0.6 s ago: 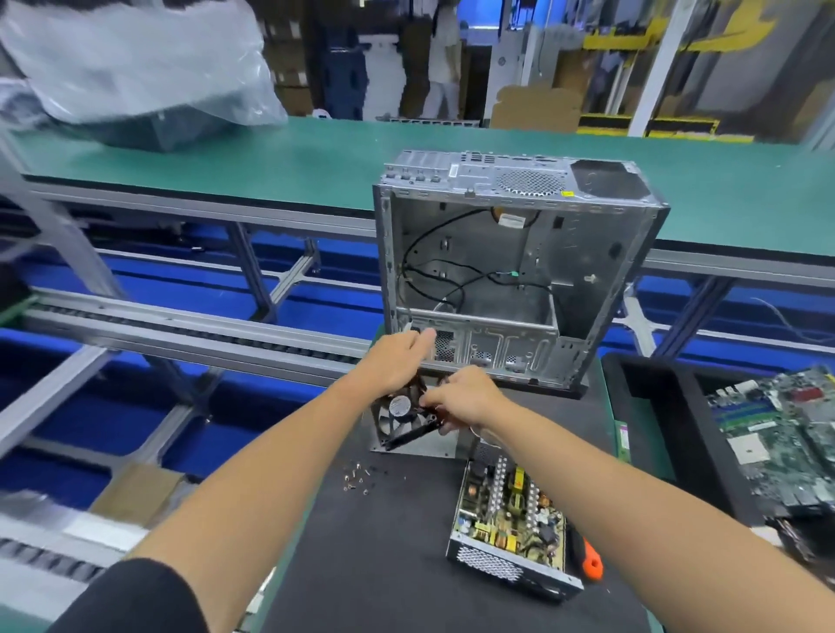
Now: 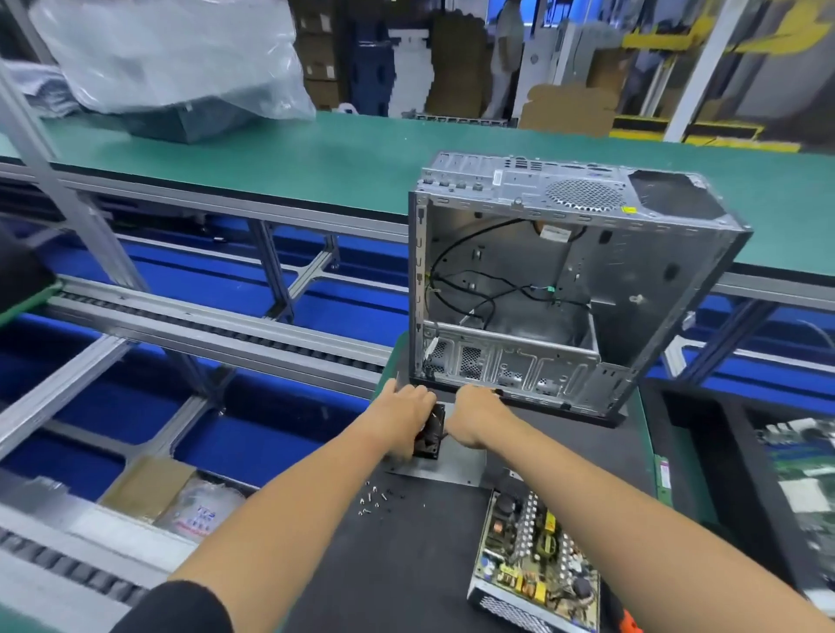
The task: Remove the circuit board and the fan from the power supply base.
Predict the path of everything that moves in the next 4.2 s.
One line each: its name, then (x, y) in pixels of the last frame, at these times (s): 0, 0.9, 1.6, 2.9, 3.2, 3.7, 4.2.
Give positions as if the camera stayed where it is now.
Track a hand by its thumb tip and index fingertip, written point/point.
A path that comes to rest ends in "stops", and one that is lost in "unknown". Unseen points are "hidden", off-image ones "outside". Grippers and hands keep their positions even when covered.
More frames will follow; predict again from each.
small black cooling fan: (428, 432) (452, 437) stops
left hand: (406, 440)/(422, 406) (463, 396)/(477, 393) (557, 492)/(549, 481) (530, 474)/(515, 482) (528, 473)/(515, 474) (533, 482)/(511, 473) (513, 463)/(512, 468)
right hand: (458, 417)/(462, 422) (506, 393)/(511, 404) (578, 505)/(590, 502) (511, 519)/(548, 494) (513, 528)/(550, 497) (528, 524)/(564, 492) (531, 515)/(570, 484)

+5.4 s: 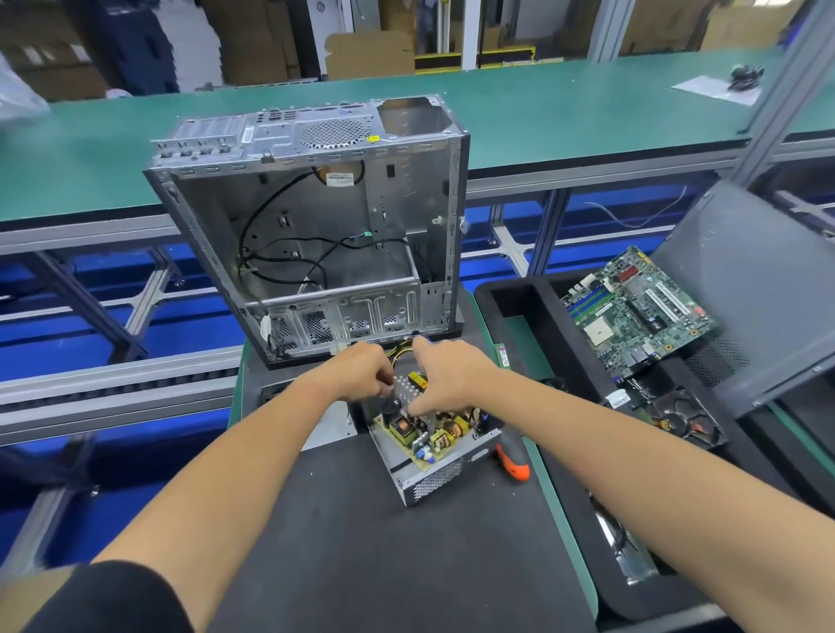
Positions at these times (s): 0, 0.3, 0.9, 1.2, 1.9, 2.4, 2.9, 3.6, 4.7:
power supply circuit board with wires: (429, 422) (437, 418) (439, 413) (430, 423) (413, 370) (356, 433) (315, 543) (316, 529) (329, 526)
grey metal power supply base: (432, 453) (429, 450) (423, 441) (415, 429) stops
left hand: (387, 390)/(382, 393) (387, 384)/(386, 388) (382, 367)/(380, 375) (379, 364)/(375, 368) (386, 317)/(391, 309) (342, 326)/(321, 330) (310, 379)/(294, 367) (327, 403)/(315, 378) (324, 397)/(329, 381)
right hand: (407, 406)/(423, 361) (420, 402)/(431, 358) (425, 392)/(439, 357) (409, 399)/(428, 367) (384, 337)/(416, 304) (312, 395)/(349, 363) (272, 521)/(305, 482) (283, 509)/(316, 473) (300, 480)/(330, 479)

